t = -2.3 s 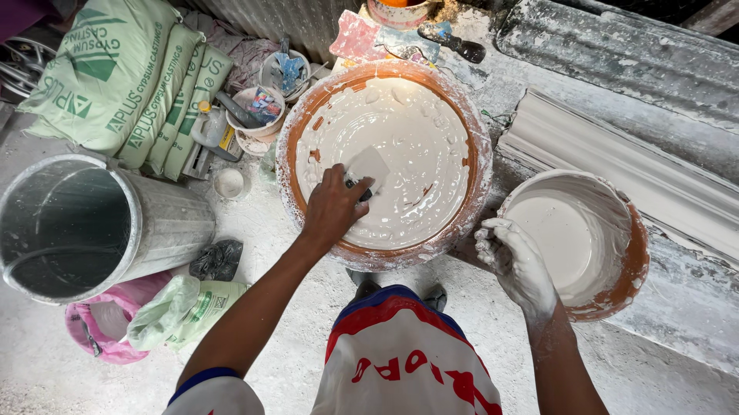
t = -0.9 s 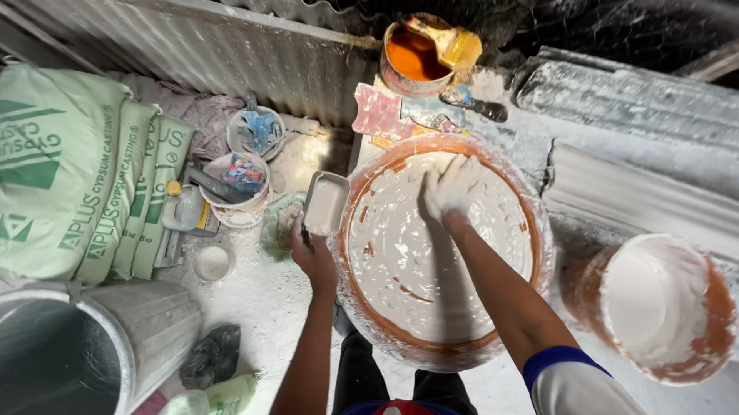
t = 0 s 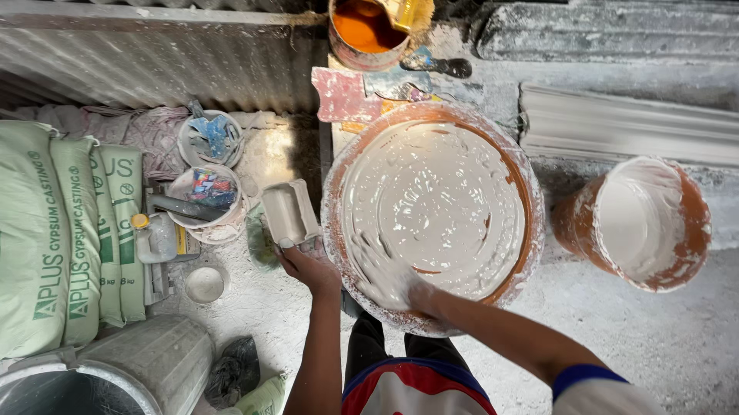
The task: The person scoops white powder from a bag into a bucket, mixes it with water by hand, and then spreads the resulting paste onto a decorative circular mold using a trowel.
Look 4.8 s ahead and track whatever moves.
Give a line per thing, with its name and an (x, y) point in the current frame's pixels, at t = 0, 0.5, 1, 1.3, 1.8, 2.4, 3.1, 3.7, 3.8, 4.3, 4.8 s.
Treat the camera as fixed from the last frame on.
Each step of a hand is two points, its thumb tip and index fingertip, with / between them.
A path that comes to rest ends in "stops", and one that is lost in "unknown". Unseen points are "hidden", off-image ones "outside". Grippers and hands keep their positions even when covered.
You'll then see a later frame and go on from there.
rectangular plaster-coated plastic scoop: (290, 213) (287, 214) (288, 208) (287, 208) (288, 253) (304, 267) (297, 263) (290, 243) (291, 246) (298, 246) (287, 259)
left hand: (283, 244)/(275, 239) (281, 243)/(274, 236) (284, 239)/(273, 230) (285, 238)/(272, 229) (290, 293)/(272, 280) (308, 300)/(296, 288) (288, 294)/(280, 277) (271, 276)/(263, 255) (294, 276)/(269, 257) (278, 276)/(274, 258) (271, 289)/(264, 269)
right hand: (358, 284)/(355, 243) (406, 160)/(413, 129) (477, 193)/(488, 165) (482, 222)/(503, 195) (423, 286)/(440, 254) (373, 280)/(357, 257) (440, 201)/(453, 172) (438, 183)/(454, 157) (450, 208)/(470, 181) (381, 196)/(381, 168) (382, 147)/(408, 121)

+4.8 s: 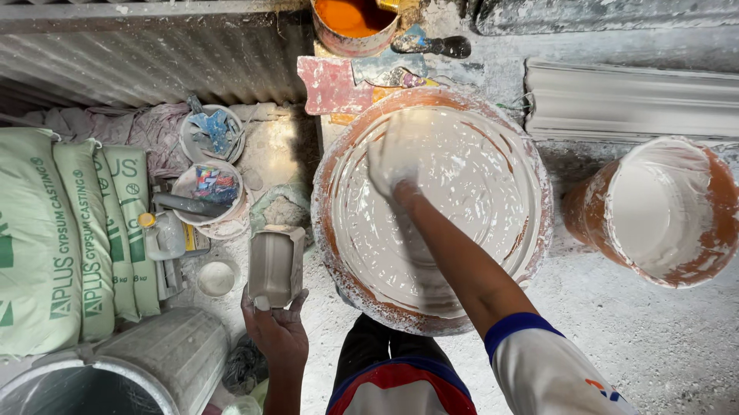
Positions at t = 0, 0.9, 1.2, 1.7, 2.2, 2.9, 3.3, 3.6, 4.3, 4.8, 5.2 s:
rectangular plaster-coated plastic scoop: (276, 265) (312, 261) (309, 267) (284, 275) (269, 268) (250, 283) (253, 274) (267, 269) (329, 277) (311, 406) outside
left hand: (258, 297)/(254, 275) (296, 291)/(289, 271) (294, 298)/(287, 275) (267, 306)/(262, 288) (254, 300)/(248, 280) (234, 318)/(232, 294) (236, 309)/(233, 288) (248, 300)/(247, 277) (312, 311)/(305, 283) outside outside
right hand: (373, 142)/(400, 112) (482, 263)/(491, 226) (481, 184)/(507, 154) (364, 175)/(368, 138) (351, 240)/(344, 241) (333, 219)/(321, 193) (353, 143)/(368, 106) (458, 131)/(491, 104) (461, 328)/(473, 295) (353, 326)/(347, 293) (395, 202)/(393, 221)

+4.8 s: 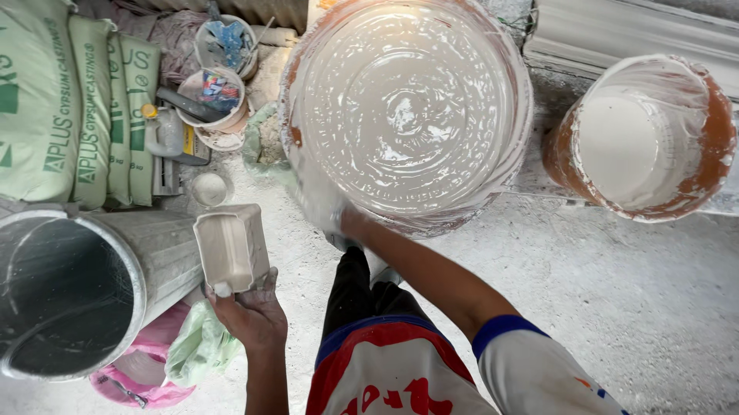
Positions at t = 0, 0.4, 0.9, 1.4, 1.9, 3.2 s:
rectangular plaster-coated plastic scoop: (232, 248) (236, 262) (300, 192) (286, 237) (261, 238) (295, 182)
left hand: (219, 284)/(212, 263) (215, 304)/(215, 279) (282, 220)/(276, 200) (270, 269)/(262, 243) (242, 284)/(238, 256) (265, 210)/(273, 184)
right hand: (291, 192)/(296, 165) (365, 93)/(360, 114) (492, 208)/(486, 220) (468, 205)/(463, 219) (463, 210)/(461, 220) (448, 215)/(439, 227)

